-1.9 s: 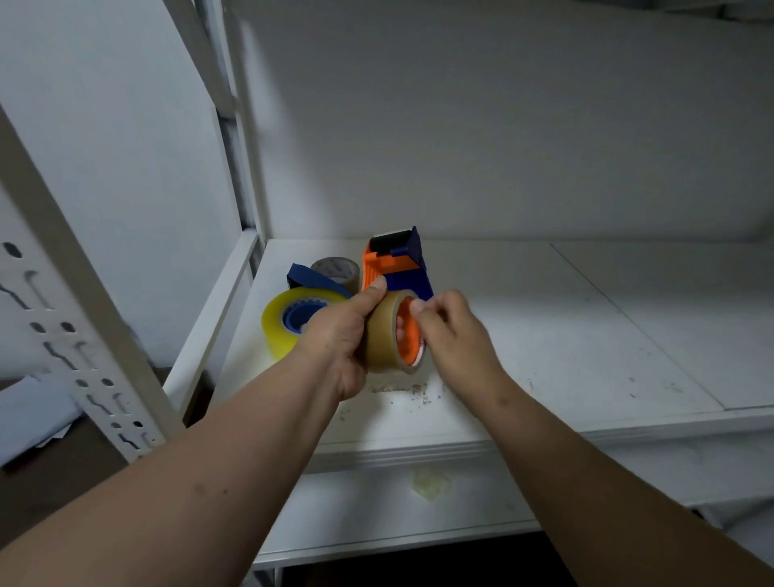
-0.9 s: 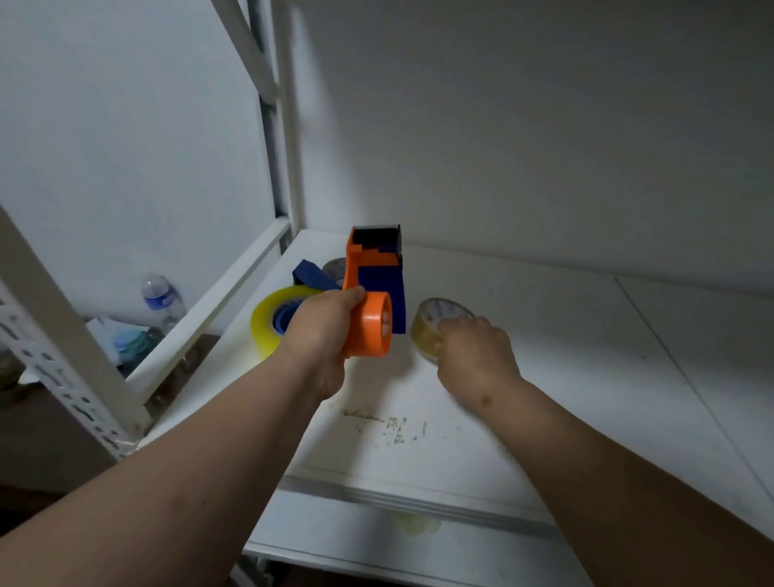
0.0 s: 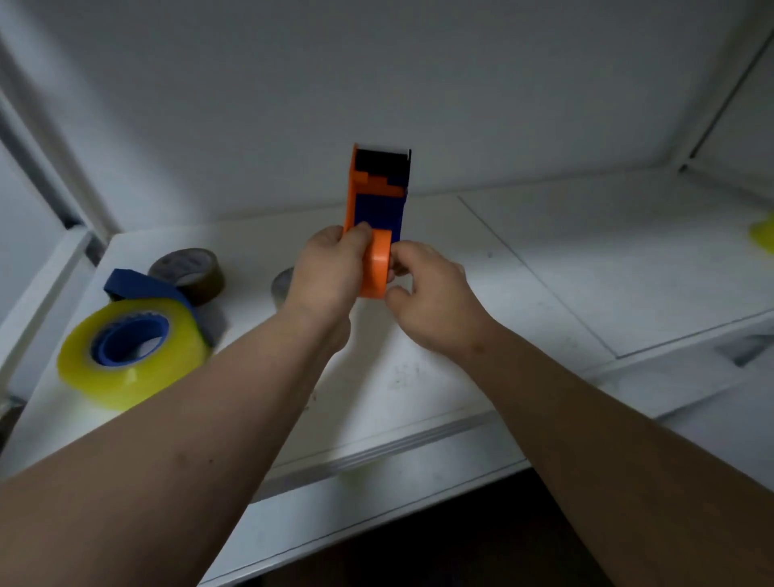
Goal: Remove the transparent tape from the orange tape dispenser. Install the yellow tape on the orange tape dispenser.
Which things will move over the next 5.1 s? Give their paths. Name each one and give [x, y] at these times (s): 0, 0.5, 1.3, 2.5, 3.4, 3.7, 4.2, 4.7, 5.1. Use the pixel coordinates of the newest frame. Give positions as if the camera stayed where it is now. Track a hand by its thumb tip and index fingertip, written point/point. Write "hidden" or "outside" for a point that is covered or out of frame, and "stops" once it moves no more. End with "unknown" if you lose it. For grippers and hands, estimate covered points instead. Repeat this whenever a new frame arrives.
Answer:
orange and blue tape dispenser: [377, 220] [663, 230] [764, 209] [719, 185] [684, 172] [672, 183] [538, 205] [419, 220] [356, 217]
yellow tape roll: [763, 232] [763, 232] [763, 232] [737, 192] [670, 218] [654, 231] [544, 236] [447, 246] [394, 240]
left hand: [364, 227]/[381, 241] [644, 232]/[656, 248] [755, 215]/[749, 222] [751, 170]/[727, 177] [741, 199]/[676, 196] [729, 213]/[665, 206] [586, 216]/[551, 213] [395, 216]/[417, 226] [337, 214]/[357, 215]
right hand: [392, 283]/[379, 269] [656, 289]/[652, 272] outside/[766, 242] [769, 216]/outside [750, 155]/[734, 169] [721, 173]/[724, 171] [612, 208]/[592, 209] [477, 240]/[467, 238] [416, 236]/[406, 233]

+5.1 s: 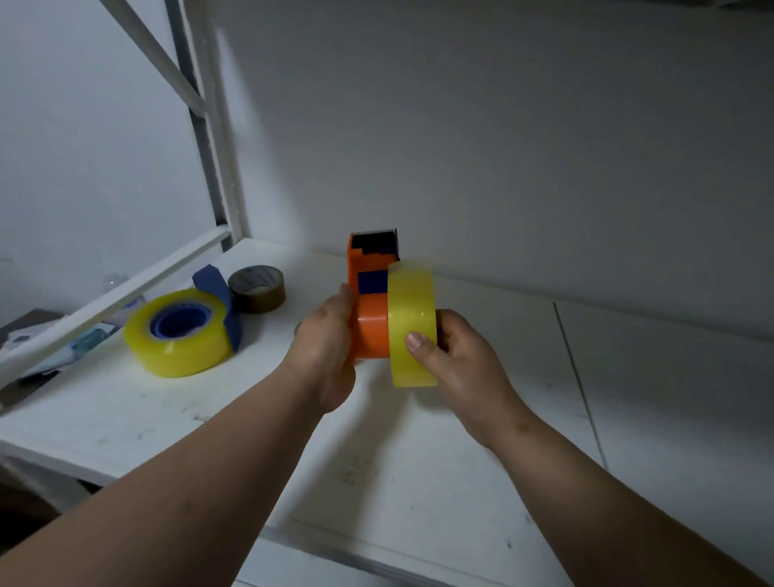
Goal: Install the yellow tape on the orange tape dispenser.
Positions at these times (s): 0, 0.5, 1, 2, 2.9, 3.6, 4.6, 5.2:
orange and blue tape dispenser: [370, 290] [280, 239] [242, 247] [167, 310] [180, 318] [179, 311] [187, 313] [200, 315]
yellow tape roll: [412, 326] [214, 297] [159, 319] [59, 386] [74, 391] [74, 389] [84, 373] [109, 374]
left hand: [349, 281]/[374, 289] [254, 255]/[290, 286] [242, 288]/[273, 313] [148, 375]/[173, 368] [177, 383]/[177, 379] [161, 376]/[202, 368] [154, 318]/[193, 364] [171, 342]/[198, 353]
right hand: [408, 331]/[408, 324] [254, 315]/[276, 308] [207, 332]/[234, 329] [217, 310]/[236, 324] [214, 321]/[213, 330] [178, 314]/[199, 331] [233, 284]/[234, 295] [255, 280]/[262, 288]

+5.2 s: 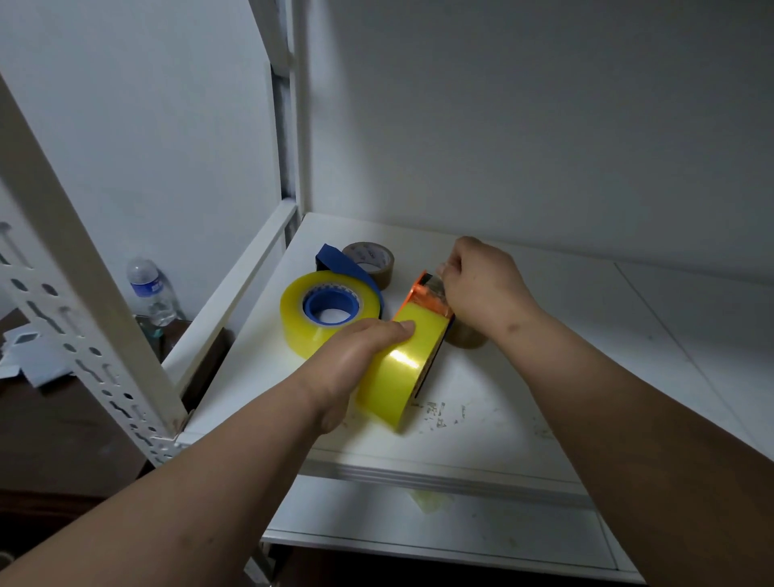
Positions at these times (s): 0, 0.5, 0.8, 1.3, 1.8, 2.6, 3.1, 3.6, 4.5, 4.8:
orange and blue tape dispenser: [427, 299] [430, 301] [427, 303] [427, 306] [429, 312] [430, 308] [435, 318] stops
yellow tape roll: [403, 366] [405, 368] [399, 372] [394, 376] [392, 378] [390, 373] [390, 378] [389, 380] [394, 380] [388, 386]
left hand: [418, 329]/[415, 337] [418, 305]/[399, 331] [412, 310]/[398, 351] [411, 332]/[409, 345] [404, 326]/[424, 290] [404, 321]/[413, 322] [404, 324]/[408, 318] [399, 320]/[403, 312] [410, 311]/[414, 328] [439, 324]/[410, 329]
right hand: [442, 260]/[454, 267] [452, 261]/[463, 271] [440, 260]/[448, 269] [444, 269]/[457, 278] [430, 283]/[451, 284] [432, 258]/[443, 265] [451, 298]/[445, 283] [442, 295]/[437, 280] [447, 303]/[449, 292] [445, 300]/[442, 288]

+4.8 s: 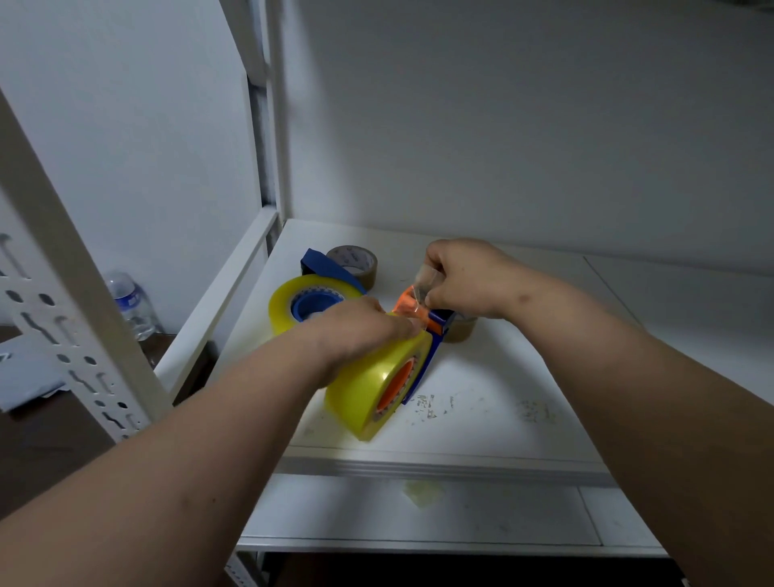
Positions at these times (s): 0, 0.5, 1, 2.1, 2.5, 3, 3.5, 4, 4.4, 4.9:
orange and blue tape dispenser: [421, 316] [430, 315] [440, 322] [456, 332] [447, 332] [450, 333] [441, 326] [435, 322] [434, 317] [427, 316]
yellow tape roll: [380, 381] [388, 381] [390, 382] [401, 387] [393, 385] [391, 380] [387, 380] stops
left hand: [426, 318]/[397, 325] [439, 311]/[401, 323] [442, 321]/[407, 327] [464, 341]/[418, 329] [433, 310]/[406, 325] [454, 328]/[419, 334] [422, 303]/[400, 325] [411, 329]/[396, 331] [418, 305]/[404, 337] [397, 346]/[396, 345]
right hand: [429, 296]/[427, 285] [445, 296]/[443, 283] [455, 301]/[465, 301] [453, 320]/[474, 326] [446, 321]/[465, 323] [457, 319]/[464, 319] [455, 302]/[457, 302] [439, 277]/[455, 282] [435, 269]/[464, 273] [438, 283]/[456, 288]

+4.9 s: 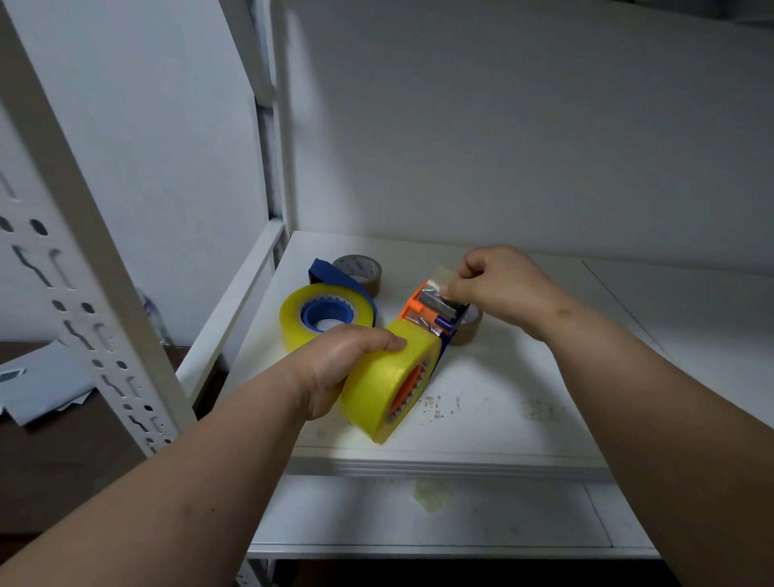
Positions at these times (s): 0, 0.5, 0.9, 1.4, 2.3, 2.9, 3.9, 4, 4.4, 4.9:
orange and blue tape dispenser: [432, 318] [436, 317] [438, 317] [440, 317] [433, 313] [427, 313] [408, 300] [408, 300] [411, 299] [412, 290]
yellow tape roll: [391, 380] [395, 384] [398, 382] [400, 384] [403, 380] [409, 381] [398, 373] [397, 373] [404, 372] [407, 363]
left hand: [404, 347]/[403, 347] [418, 327]/[408, 357] [415, 340]/[404, 353] [414, 345]/[402, 355] [403, 333]/[398, 348] [401, 338]/[405, 333] [382, 321]/[394, 322] [380, 319]/[391, 320] [382, 312]/[393, 314] [383, 304]/[399, 309]
right hand: [441, 287]/[458, 291] [462, 259]/[481, 269] [477, 244]/[488, 254] [478, 239]/[489, 250] [470, 272]/[473, 286] [439, 327]/[435, 326] [428, 358]/[405, 320] [427, 357]/[406, 323] [421, 349]/[413, 305] [438, 350]/[428, 323]

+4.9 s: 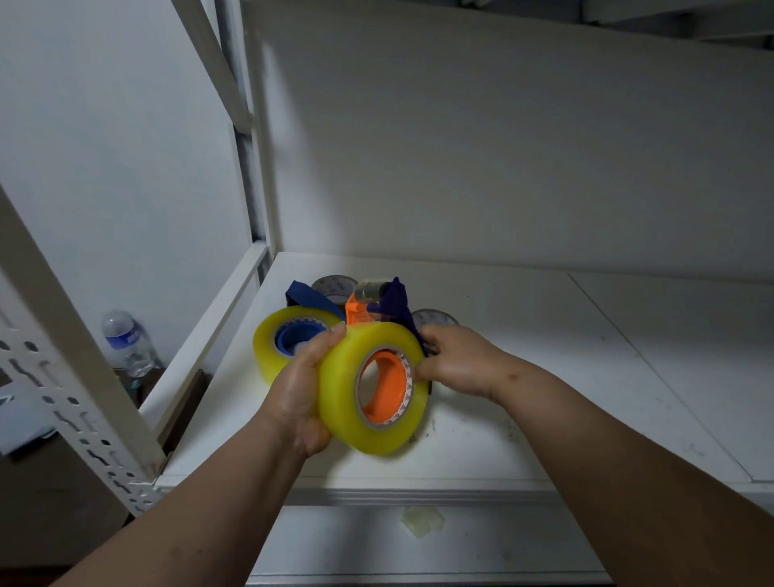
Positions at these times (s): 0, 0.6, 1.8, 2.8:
orange and blue tape dispenser: [380, 312] [390, 315] [408, 327] [419, 304]
yellow tape roll: [375, 387] [380, 391] [415, 376] [426, 341]
left hand: [348, 329]/[368, 332] [346, 321]/[379, 339] [391, 385]/[388, 359] [397, 371]/[395, 339]
right hand: [407, 374]/[399, 345] [399, 387]/[398, 338] [428, 359]/[439, 351] [413, 367]/[421, 360]

